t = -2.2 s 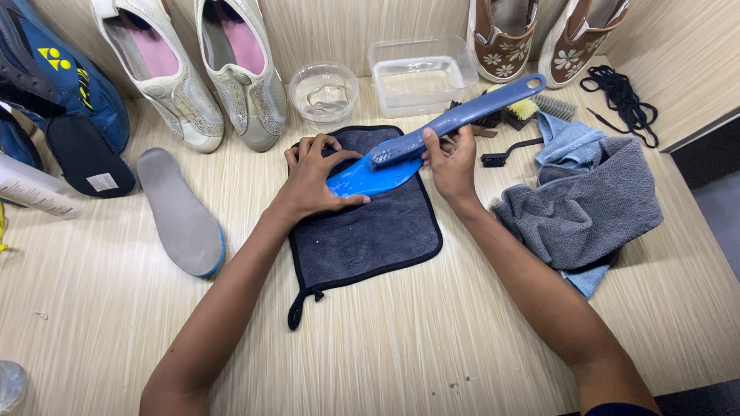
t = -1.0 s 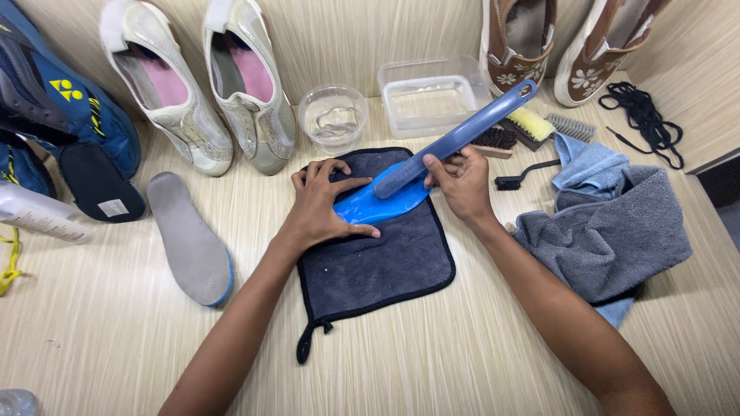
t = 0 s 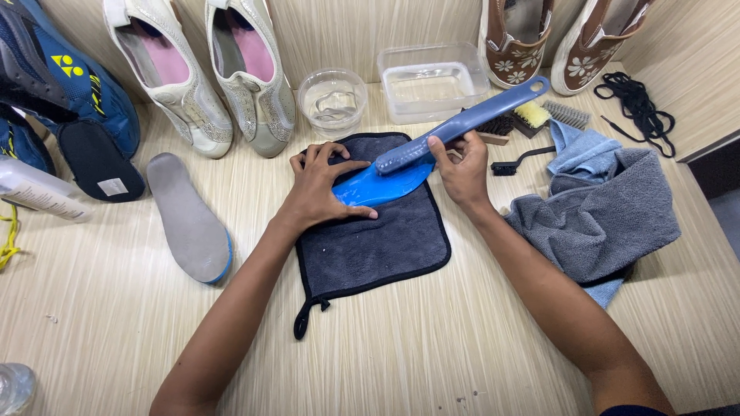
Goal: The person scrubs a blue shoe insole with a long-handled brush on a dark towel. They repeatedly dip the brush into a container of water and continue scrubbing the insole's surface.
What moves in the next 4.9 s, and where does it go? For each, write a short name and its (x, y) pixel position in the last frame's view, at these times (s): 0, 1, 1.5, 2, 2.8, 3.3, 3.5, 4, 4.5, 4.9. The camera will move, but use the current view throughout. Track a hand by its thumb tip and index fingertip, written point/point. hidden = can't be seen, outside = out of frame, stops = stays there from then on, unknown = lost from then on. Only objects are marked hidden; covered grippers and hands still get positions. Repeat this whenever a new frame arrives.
blue long-handled brush: (462, 121) (497, 120) (509, 71) (489, 69) (487, 78) (502, 83) (486, 119) (455, 162) (458, 172) (458, 163)
blue shoe insole: (376, 185) (371, 186) (402, 194) (397, 195) (397, 195) (397, 191) (397, 188) (390, 200) (392, 195) (396, 196)
left hand: (376, 221)/(367, 168) (348, 219)/(336, 186) (368, 218)/(362, 182) (362, 218)/(359, 182) (362, 219)/(360, 185) (364, 213)/(344, 182) (364, 215)/(344, 182) (354, 224)/(344, 189) (357, 229)/(348, 197) (362, 231)/(356, 192)
right hand: (425, 143)/(434, 140) (461, 125)/(470, 129) (495, 63)/(488, 71) (461, 63)/(464, 69) (472, 67)/(473, 74) (516, 81)/(513, 93) (501, 118)/(497, 124) (457, 167)/(459, 160) (460, 172)/(472, 156) (454, 171)/(465, 155)

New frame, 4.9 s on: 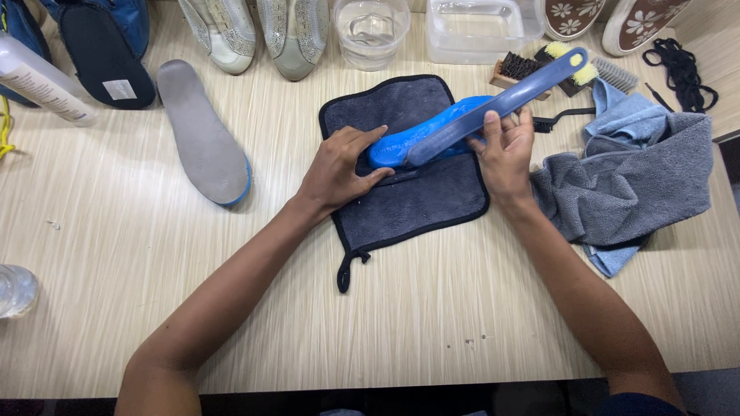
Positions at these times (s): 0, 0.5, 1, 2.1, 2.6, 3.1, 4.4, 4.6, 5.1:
blue long-handled brush: (497, 107) (492, 108) (502, 103) (493, 103) (501, 102) (503, 98) (477, 71) (467, 70) (426, 62)
blue shoe insole: (430, 134) (433, 144) (437, 153) (438, 152) (442, 151) (452, 145) (461, 146) (458, 145) (459, 134)
left hand: (389, 168)/(388, 125) (386, 178)/(392, 113) (368, 165)/(389, 115) (376, 155)/(377, 129) (384, 157)/(373, 135) (392, 149)/(395, 118) (401, 136)/(412, 117) (400, 135)/(411, 117) (397, 127)/(405, 111)
right hand: (492, 115)/(506, 100) (480, 117)/(498, 101) (491, 111)/(505, 99) (486, 109)/(495, 100) (493, 105)/(504, 97) (475, 110)/(512, 93) (438, 96)/(470, 74) (428, 103)/(460, 67) (400, 95)/(422, 57)

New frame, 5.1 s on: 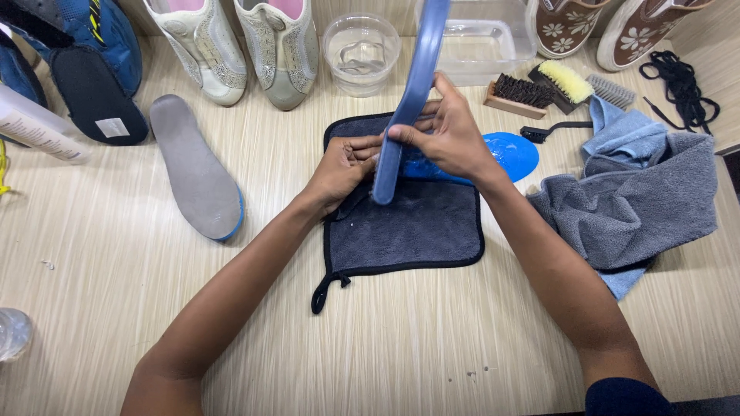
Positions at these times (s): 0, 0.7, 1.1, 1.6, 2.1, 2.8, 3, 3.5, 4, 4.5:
blue long-handled brush: (415, 95) (428, 69) (432, 56) (439, 58) (510, 63) (504, 100) (503, 119) (559, 99) (536, 105) (488, 116)
blue shoe insole: (453, 162) (460, 151) (458, 141) (452, 137) (453, 137) (444, 155) (442, 167) (447, 148) (433, 178) (428, 197)
dark towel with hanging loop: (401, 196) (397, 185) (396, 181) (396, 181) (396, 181) (399, 186) (396, 195) (398, 187) (392, 191) (390, 202)
left hand: (390, 158)/(398, 140) (391, 130)/(398, 124) (388, 128)/(396, 115) (382, 131)/(389, 114) (386, 128)/(390, 112) (386, 139)/(396, 119) (397, 144)/(399, 130) (420, 161)/(409, 128) (401, 199)/(393, 158) (397, 235)/(389, 179)
right hand: (391, 129)/(411, 90) (398, 96)/(421, 64) (397, 98)/(418, 62) (399, 99)/(423, 67) (447, 95)/(477, 70) (468, 115)/(501, 97) (477, 115)/(514, 99) (520, 101)/(559, 96) (533, 89)/(538, 96) (465, 120)/(476, 116)

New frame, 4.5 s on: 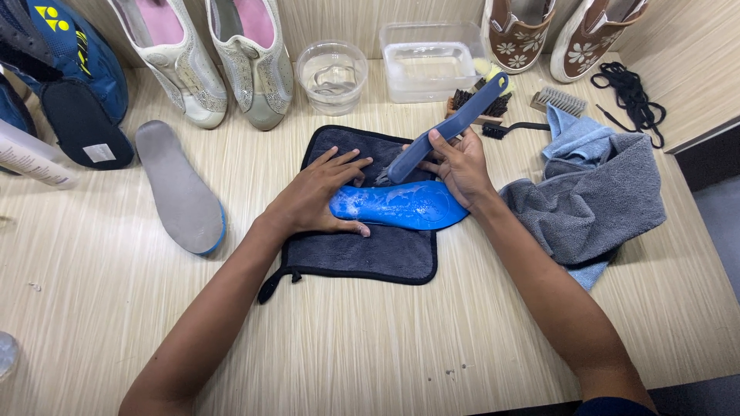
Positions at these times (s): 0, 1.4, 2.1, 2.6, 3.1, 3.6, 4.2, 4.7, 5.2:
blue long-handled brush: (447, 128) (438, 116) (462, 116) (477, 115) (464, 114) (460, 103) (476, 113) (489, 116) (493, 94)
blue shoe insole: (399, 205) (367, 147) (367, 154) (362, 157) (365, 159) (365, 162) (373, 174) stops
dark towel with hanging loop: (363, 210) (380, 201) (383, 206) (383, 206) (383, 206) (383, 206) (382, 214) stops
left hand: (371, 241)/(362, 190) (358, 188)/(350, 143) (354, 186)/(345, 151) (342, 189)/(337, 153) (357, 195)/(341, 159) (361, 198)/(349, 156) (358, 204)/(356, 160) (365, 206)/(356, 164) (368, 203)/(357, 163)
right hand: (427, 132)/(438, 128) (405, 131)/(428, 119) (427, 121)/(456, 108) (448, 114)/(469, 106) (426, 131)/(442, 122) (421, 118)/(439, 112) (432, 122)/(452, 121) (445, 119)/(463, 122) (450, 97)/(470, 99)

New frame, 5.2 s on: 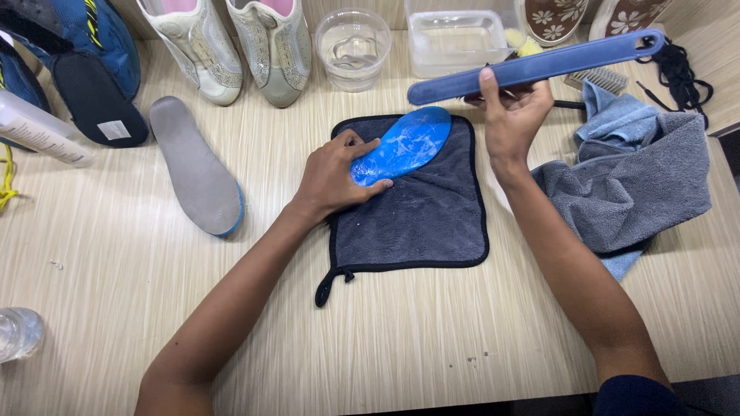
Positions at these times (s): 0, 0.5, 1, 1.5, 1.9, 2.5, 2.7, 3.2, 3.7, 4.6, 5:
blue long-handled brush: (534, 67) (536, 27) (540, 25) (541, 25) (540, 18) (488, 96) (465, 118) (499, 97) (476, 98) (492, 105) (506, 105)
left hand: (391, 183)/(379, 141) (393, 184)/(380, 139) (392, 182)/(380, 139) (392, 182)/(381, 138) (392, 182)/(380, 138) (390, 183)/(381, 139) (390, 184)/(381, 139) (390, 185)/(383, 140) (389, 186)/(384, 146) (386, 187)/(388, 145) (385, 191)/(389, 154)
right hand: (487, 69)/(507, 72) (526, 11)/(516, 19) (549, 16)/(530, 29) (549, 18)/(530, 29) (554, 14)/(525, 18) (501, 81)/(497, 87) (490, 95)/(486, 98) (514, 88)/(510, 92) (457, 100)/(487, 81) (458, 117)/(519, 81) (458, 113)/(484, 108)

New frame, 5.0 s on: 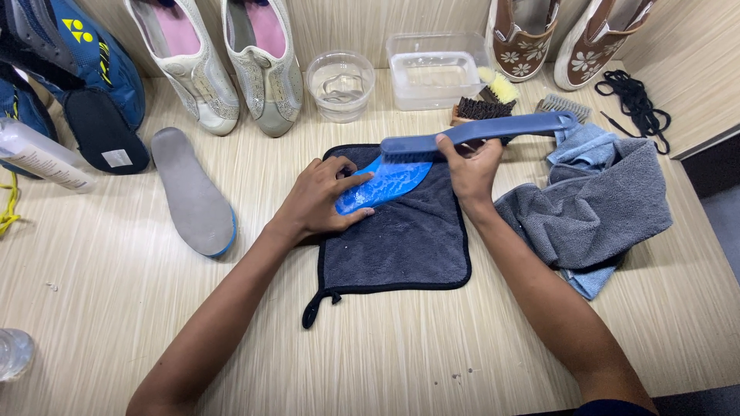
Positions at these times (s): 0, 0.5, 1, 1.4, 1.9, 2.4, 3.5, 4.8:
blue long-handled brush: (478, 131) (465, 127) (469, 130) (479, 130) (476, 132) (467, 127) (454, 122) (457, 122)
left hand: (369, 212)/(372, 178) (370, 212)/(366, 174) (372, 210)/(366, 175) (371, 211)/(365, 176) (371, 211)/(365, 175) (371, 209)/(365, 174) (389, 207)/(380, 157) (389, 208)/(378, 158)
right hand: (435, 139)/(458, 134) (430, 142)/(452, 132) (431, 137)/(447, 136) (435, 142)/(448, 150) (440, 141)/(462, 157) (443, 134)/(464, 144) (424, 141)/(433, 129) (427, 137)/(432, 139)

